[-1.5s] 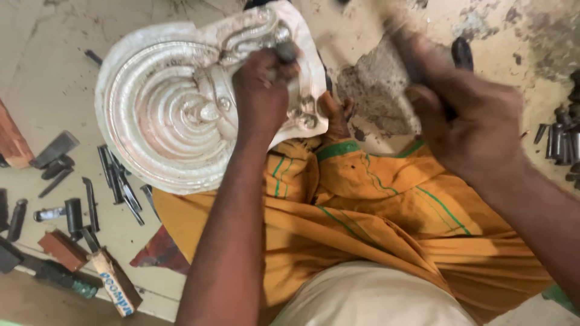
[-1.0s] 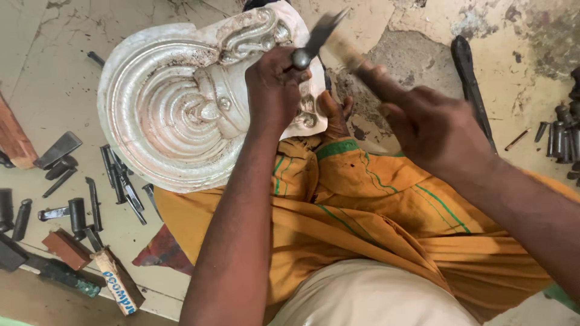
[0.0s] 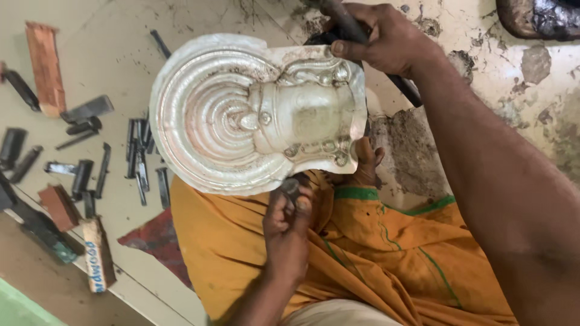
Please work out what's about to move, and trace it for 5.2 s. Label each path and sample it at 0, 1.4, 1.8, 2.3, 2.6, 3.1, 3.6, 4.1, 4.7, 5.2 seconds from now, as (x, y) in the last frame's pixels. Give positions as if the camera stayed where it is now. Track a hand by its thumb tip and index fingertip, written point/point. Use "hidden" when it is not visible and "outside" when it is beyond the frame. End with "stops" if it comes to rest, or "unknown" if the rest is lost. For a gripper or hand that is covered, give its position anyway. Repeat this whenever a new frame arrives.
embossed silver deity mask: (258, 113) (248, 106) (255, 96) (278, 78) (284, 77) (290, 77) (280, 99) stops
wooden-handled hammer: (362, 41) (357, 46) (372, 70) (392, 103) (396, 104) (401, 110) (416, 129) (408, 140) (399, 138) (397, 142)
dark steel punch: (290, 195) (269, 160) (258, 148) (246, 96) (249, 89) (267, 122) (321, 111) hidden hidden (312, 115)
left hand: (305, 198)/(306, 193) (285, 161)/(284, 156) (272, 141)/(265, 132) (254, 106)/(255, 89) (262, 91)/(264, 88) (284, 117)/(283, 110) (331, 111)/(326, 102) (320, 119)/(317, 104) (326, 112)/(324, 106) (325, 115)/(321, 107)
right hand: (332, 53)/(333, 23) (330, 42)/(336, 48) (343, 62)/(354, 74) (362, 114)/(367, 110) (375, 115)/(378, 105) (375, 119)/(382, 99) (432, 163)/(432, 110) (424, 175)/(392, 140) (422, 165)/(392, 135) (411, 169)/(387, 141)

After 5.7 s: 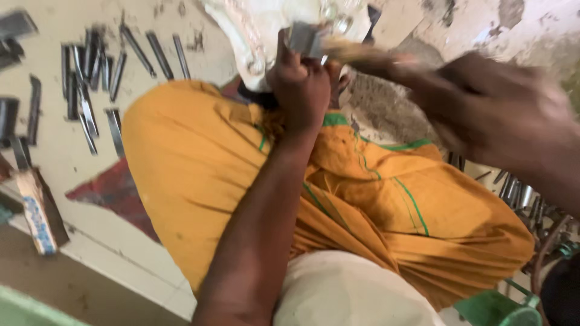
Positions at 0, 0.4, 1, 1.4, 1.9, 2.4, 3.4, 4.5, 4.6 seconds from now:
wooden-handled hammer: (403, 71) (412, 67) (423, 64) (409, 68) (399, 78) (387, 83) (415, 72) (413, 75) (424, 66)
dark steel punch: (304, 51) (311, 52) (306, 38) (308, 47) (305, 53) (304, 55) (293, 53) (304, 42) (304, 35)
left hand: (307, 51)/(304, 33) (309, 49)/(309, 40) (310, 48)/(305, 42) (318, 40)/(313, 31) (318, 45)/(312, 39) (316, 48)/(311, 41) (305, 43)/(299, 36) stops
right hand: (435, 115)/(405, 86) (420, 96)/(400, 61) (419, 107)/(393, 78) (418, 98)/(404, 67) (419, 106)/(393, 71) (413, 112)/(388, 78) (409, 101)/(409, 55) (420, 91)/(405, 46) (430, 98)/(421, 56)

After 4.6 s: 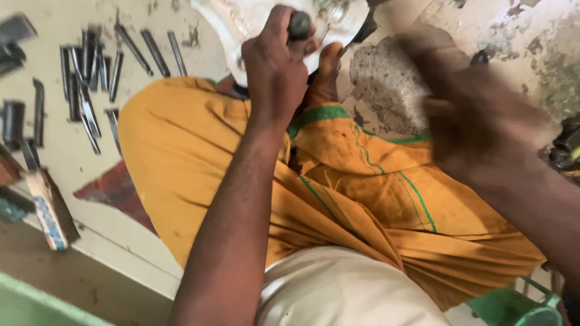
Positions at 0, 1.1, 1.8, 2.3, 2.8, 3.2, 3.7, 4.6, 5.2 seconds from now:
wooden-handled hammer: (426, 59) (434, 78) (533, 100) (416, 85) (435, 94) (492, 76) (474, 73) (493, 70) (403, 89)
dark steel punch: (300, 26) (301, 33) (317, 31) (318, 24) (326, 32) (319, 31) (320, 33) (287, 24) (319, 35)
left hand: (304, 39)/(302, 26) (305, 46)/(304, 25) (311, 48)/(311, 28) (324, 45)/(316, 16) (321, 48)/(319, 14) (323, 47)/(315, 21) (325, 34)/(316, 15) (300, 25)/(292, 19) (307, 50)/(306, 30)
right hand: (433, 95)/(422, 49) (392, 95)/(388, 62) (453, 115)/(456, 91) (419, 123)/(419, 90) (429, 119)/(450, 72) (442, 104)/(466, 54) (431, 103)/(437, 56) (455, 102)/(478, 51) (405, 119)/(384, 77)

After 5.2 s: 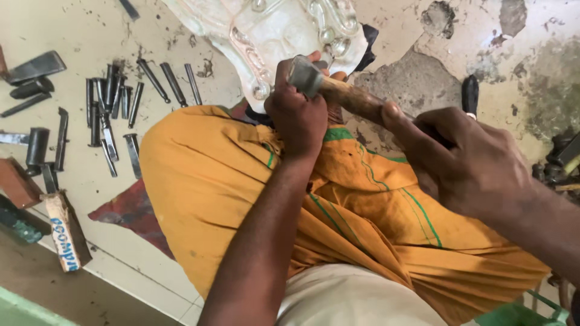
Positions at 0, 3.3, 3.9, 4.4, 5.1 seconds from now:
embossed silver deity mask: (276, 25) (294, 64) outside outside (496, 213)
wooden-handled hammer: (390, 113) (445, 166) stops
dark steel punch: (317, 66) (225, 100) stops
left hand: (307, 78)/(306, 61) (276, 60)/(269, 22) outside unknown
right hand: (397, 138)/(376, 102) outside outside outside outside/(543, 249)

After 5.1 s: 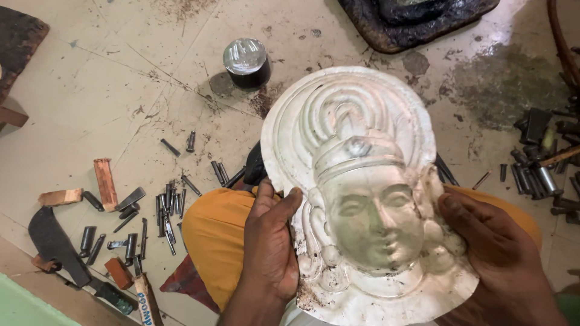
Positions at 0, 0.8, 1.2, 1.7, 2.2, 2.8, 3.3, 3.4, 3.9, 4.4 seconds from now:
embossed silver deity mask: (362, 190) (327, 185) (318, 189) (335, 186) (346, 208) (275, 161) (276, 165) (244, 188) (214, 218) (211, 136)
wooden-handled hammer: (399, 177) (399, 177) (399, 177) (399, 177) (399, 177) (399, 177) (399, 177) (399, 177) (399, 177) (382, 179)
left hand: (297, 187)/(295, 165) (300, 237)/(279, 204) (292, 245)/(269, 210) (300, 222)/(285, 191) (302, 219)/(294, 198) (256, 210)/(232, 187) (214, 222)/(199, 203) (179, 263)/(184, 222) (219, 243)/(204, 232) (207, 157)/(199, 151)
right hand: (452, 199)/(427, 204) (409, 195)/(387, 202) (398, 194)/(385, 206) (418, 196)/(398, 193) (407, 197)/(388, 205) (402, 208)/(372, 211) (335, 231)/(326, 211) (310, 260)/(295, 234) (296, 261)/(272, 235) (386, 189)/(390, 177)

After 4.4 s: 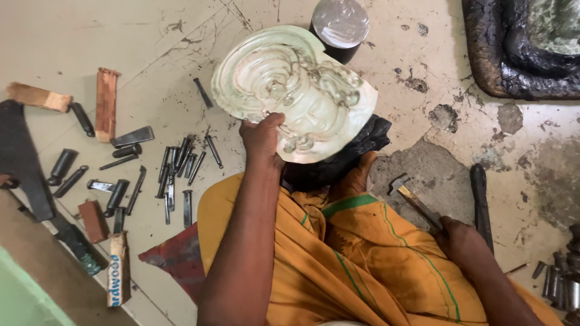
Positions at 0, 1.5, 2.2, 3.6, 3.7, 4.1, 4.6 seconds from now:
wooden-handled hammer: (433, 220) (388, 198) (377, 193) (373, 189) (407, 191) (407, 187) (418, 183)
left hand: (282, 116)/(267, 103) (294, 118)/(283, 113) (293, 121)/(286, 117) (292, 126)/(280, 115) (292, 123)/(279, 117) stops
right hand: (436, 233)/(443, 222) (389, 203)/(382, 178) (381, 198)/(378, 173) (385, 201)/(378, 172) (402, 198)/(402, 169) (398, 199)/(392, 171) (418, 192)/(420, 168)

